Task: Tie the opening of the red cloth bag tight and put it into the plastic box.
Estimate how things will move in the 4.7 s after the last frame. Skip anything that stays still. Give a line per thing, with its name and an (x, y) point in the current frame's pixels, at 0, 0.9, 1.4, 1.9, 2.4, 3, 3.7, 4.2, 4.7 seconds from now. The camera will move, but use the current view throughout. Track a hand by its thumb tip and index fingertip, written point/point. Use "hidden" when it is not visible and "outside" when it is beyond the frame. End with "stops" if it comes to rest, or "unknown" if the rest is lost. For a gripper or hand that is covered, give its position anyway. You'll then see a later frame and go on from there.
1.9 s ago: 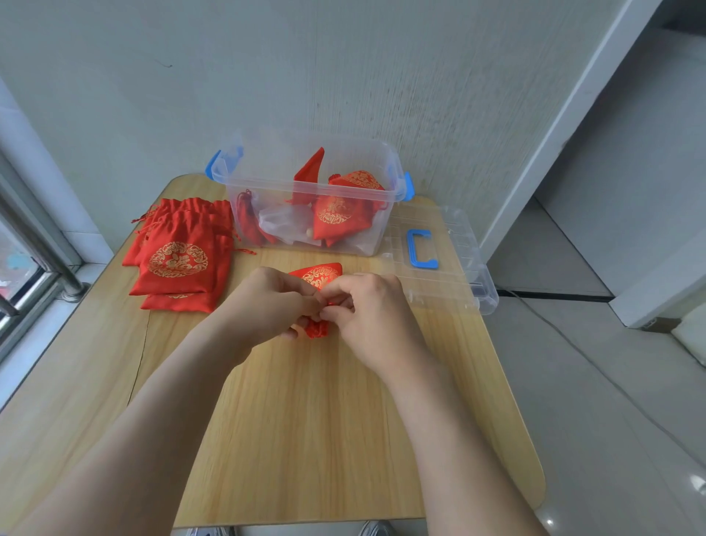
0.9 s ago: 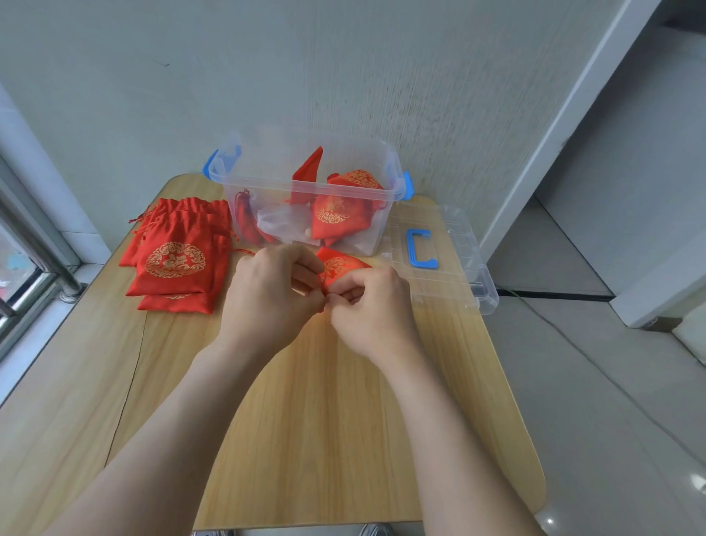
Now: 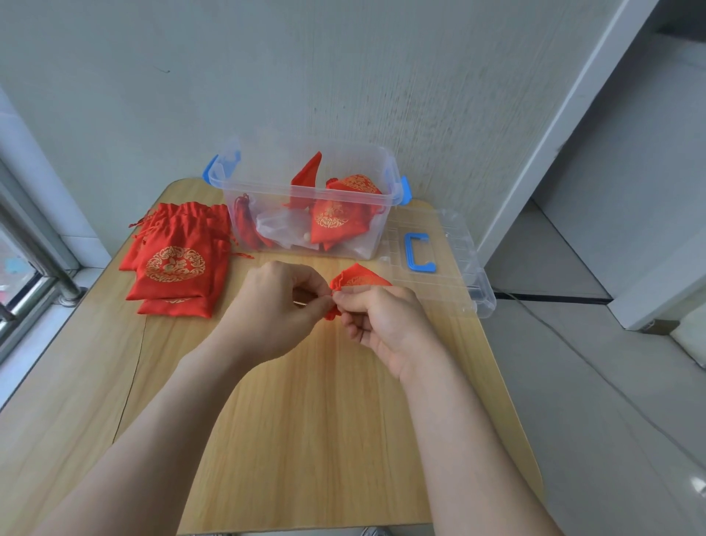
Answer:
red drawstring bag with gold emblem: (356, 283) (323, 319) (313, 341) (315, 346) (316, 347) (321, 347) (332, 264) (331, 190) (318, 202)
left hand: (328, 302)/(330, 308) (307, 309)/(299, 327) (290, 322)/(283, 341) (295, 315)/(290, 335) (297, 319)/(290, 331) (277, 300)/(281, 322) (253, 306)/(265, 296) (266, 313)/(270, 298) (271, 312)/(271, 301)
right hand: (333, 302)/(334, 298) (327, 336)/(324, 325) (322, 363)/(329, 366) (329, 340)/(325, 347) (320, 354)/(337, 371) (306, 380)/(320, 355) (337, 281)/(345, 252) (347, 198)/(342, 157) (344, 179)/(344, 182)

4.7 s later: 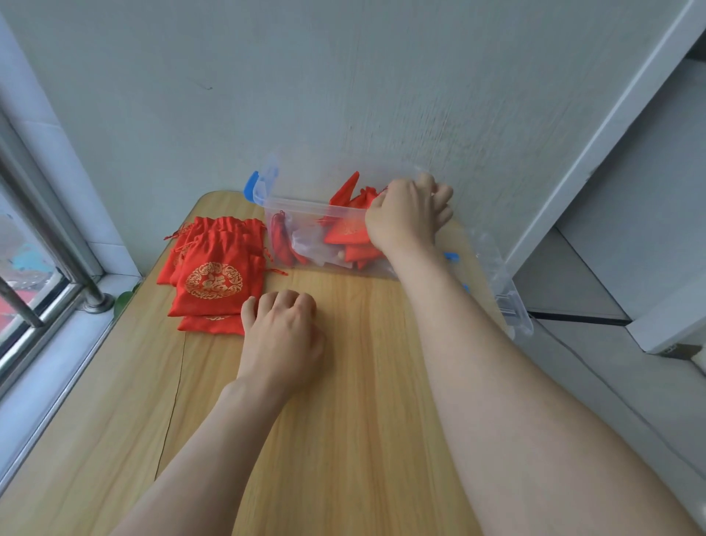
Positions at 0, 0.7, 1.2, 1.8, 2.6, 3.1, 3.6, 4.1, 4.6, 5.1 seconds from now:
red drawstring bag with gold emblem: (215, 276) (220, 273) (236, 241) (354, 285) (366, 288) (365, 293) (366, 303) (365, 307) (363, 347) (355, 376)
left hand: (308, 332)/(307, 320) (246, 314)/(238, 305) (211, 251)/(222, 255) (318, 250)/(345, 275) (340, 251)/(343, 254) (316, 271)/(323, 258) (304, 269)/(314, 293) (272, 270)/(284, 280) (299, 267)/(320, 276) (328, 318)/(329, 342)
right hand: (386, 201)/(384, 202) (315, 297)/(303, 279) (315, 314)/(299, 307) (371, 281)/(362, 272) (387, 275)/(385, 281) (416, 295)/(398, 277) (433, 306)/(414, 280) (441, 307)/(445, 285) (390, 314)/(381, 288) (370, 360)/(346, 354)

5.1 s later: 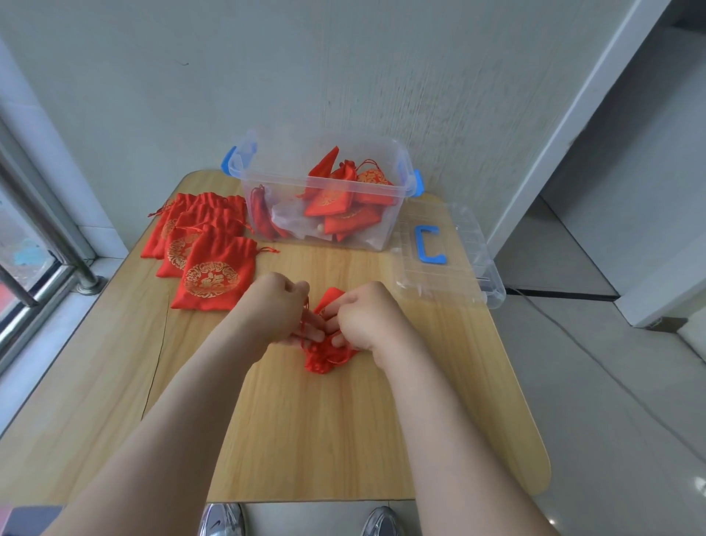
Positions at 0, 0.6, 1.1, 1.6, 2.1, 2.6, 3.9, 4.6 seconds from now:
red drawstring bag with gold emblem: (329, 337) (335, 332) (336, 332) (345, 318) (348, 323) (350, 327) (344, 318) (346, 297)
left hand: (303, 284)/(305, 307) (331, 272)/(325, 291) (320, 267)/(339, 291) (334, 301)/(337, 309) (340, 309)/(340, 316) (343, 307)/(337, 322) (329, 302)/(337, 305) (320, 296)/(337, 304)
right hand: (344, 324)/(322, 318) (324, 293)/(314, 302) (314, 284)/(319, 296) (362, 275)/(355, 282) (352, 266)/(341, 263) (351, 275)/(353, 241) (344, 294)/(335, 294) (353, 288)/(347, 294)

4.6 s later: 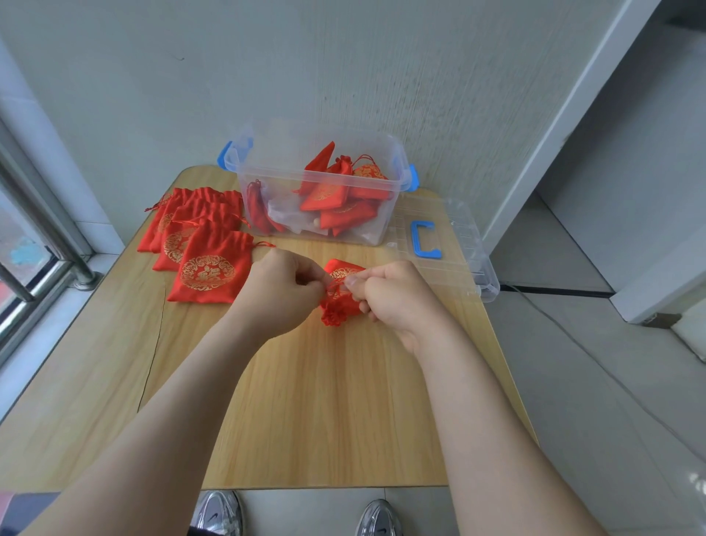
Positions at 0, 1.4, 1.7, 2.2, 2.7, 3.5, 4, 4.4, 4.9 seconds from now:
red drawstring bag with gold emblem: (341, 290) (353, 281) (351, 280) (340, 287) (341, 286) (341, 293) (341, 301) (345, 299) (338, 298)
left hand: (315, 288)/(332, 296) (323, 297)/(326, 291) (331, 306)/(332, 305) (323, 290)/(300, 313) (327, 293)/(309, 319) (331, 278)/(330, 302) (328, 288)/(331, 303) (338, 306)/(340, 311) (327, 312)/(327, 320)
right hand: (348, 281)/(342, 287) (363, 313)/(364, 293) (359, 312)/(352, 305) (349, 290)/(350, 310) (346, 299)/(340, 293) (343, 304)/(337, 317) (334, 301)/(336, 304) (346, 293)/(347, 303) (355, 296)/(344, 298)

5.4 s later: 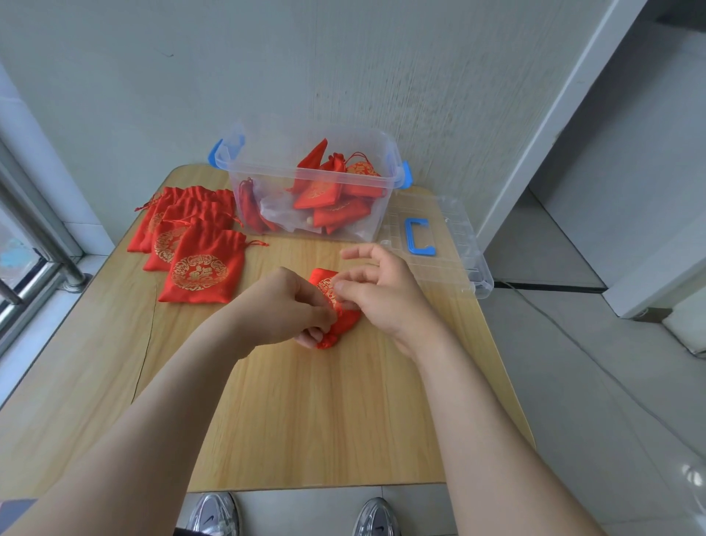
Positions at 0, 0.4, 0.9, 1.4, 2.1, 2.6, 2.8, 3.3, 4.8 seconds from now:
red drawstring bag with gold emblem: (333, 301) (324, 293) (323, 289) (326, 276) (340, 277) (338, 299) (332, 307) (329, 338) (315, 350)
left hand: (328, 316)/(326, 326) (316, 312)/(319, 321) (319, 307)/(323, 317) (322, 305)/(322, 293) (322, 279)/(338, 267) (317, 285)/(326, 277) (308, 296)/(328, 289) (316, 325)/(326, 329) (299, 316)/(285, 341)
right hand: (338, 286)/(338, 262) (322, 312)/(321, 295) (328, 306)/(318, 300) (341, 300)/(329, 303) (343, 283)/(336, 283) (333, 299)/(331, 297) (331, 304)/(330, 302) (332, 333)/(326, 329) (317, 366)/(324, 374)

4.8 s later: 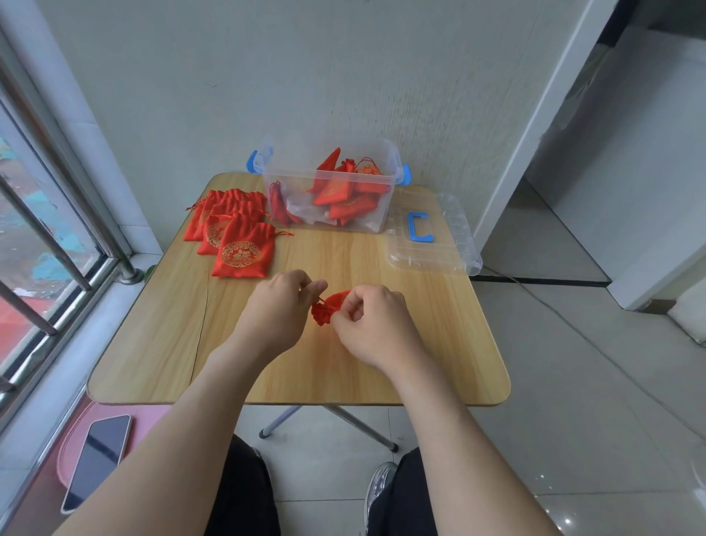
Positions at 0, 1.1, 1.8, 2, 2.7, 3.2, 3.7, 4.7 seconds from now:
red drawstring bag with gold emblem: (333, 306) (344, 274) (352, 195) (346, 160) (360, 177) stops
red drawstring bag with gold emblem: (243, 251) (243, 251) (243, 251) (243, 251) (239, 251) (242, 237) (312, 250) (338, 236)
left hand: (321, 278)/(311, 299) (300, 239)/(314, 244) (312, 270)/(316, 263) (319, 267)/(319, 269) (292, 266)/(285, 252) (255, 263)/(260, 269) (281, 249)/(300, 245) (314, 201)/(324, 212)
right hand: (335, 314)/(340, 319) (353, 296)/(354, 270) (357, 207)/(367, 182) (358, 179)/(357, 153) (352, 194)/(358, 177) (310, 250)/(304, 243) (336, 250)/(341, 252) (376, 218)/(363, 226)

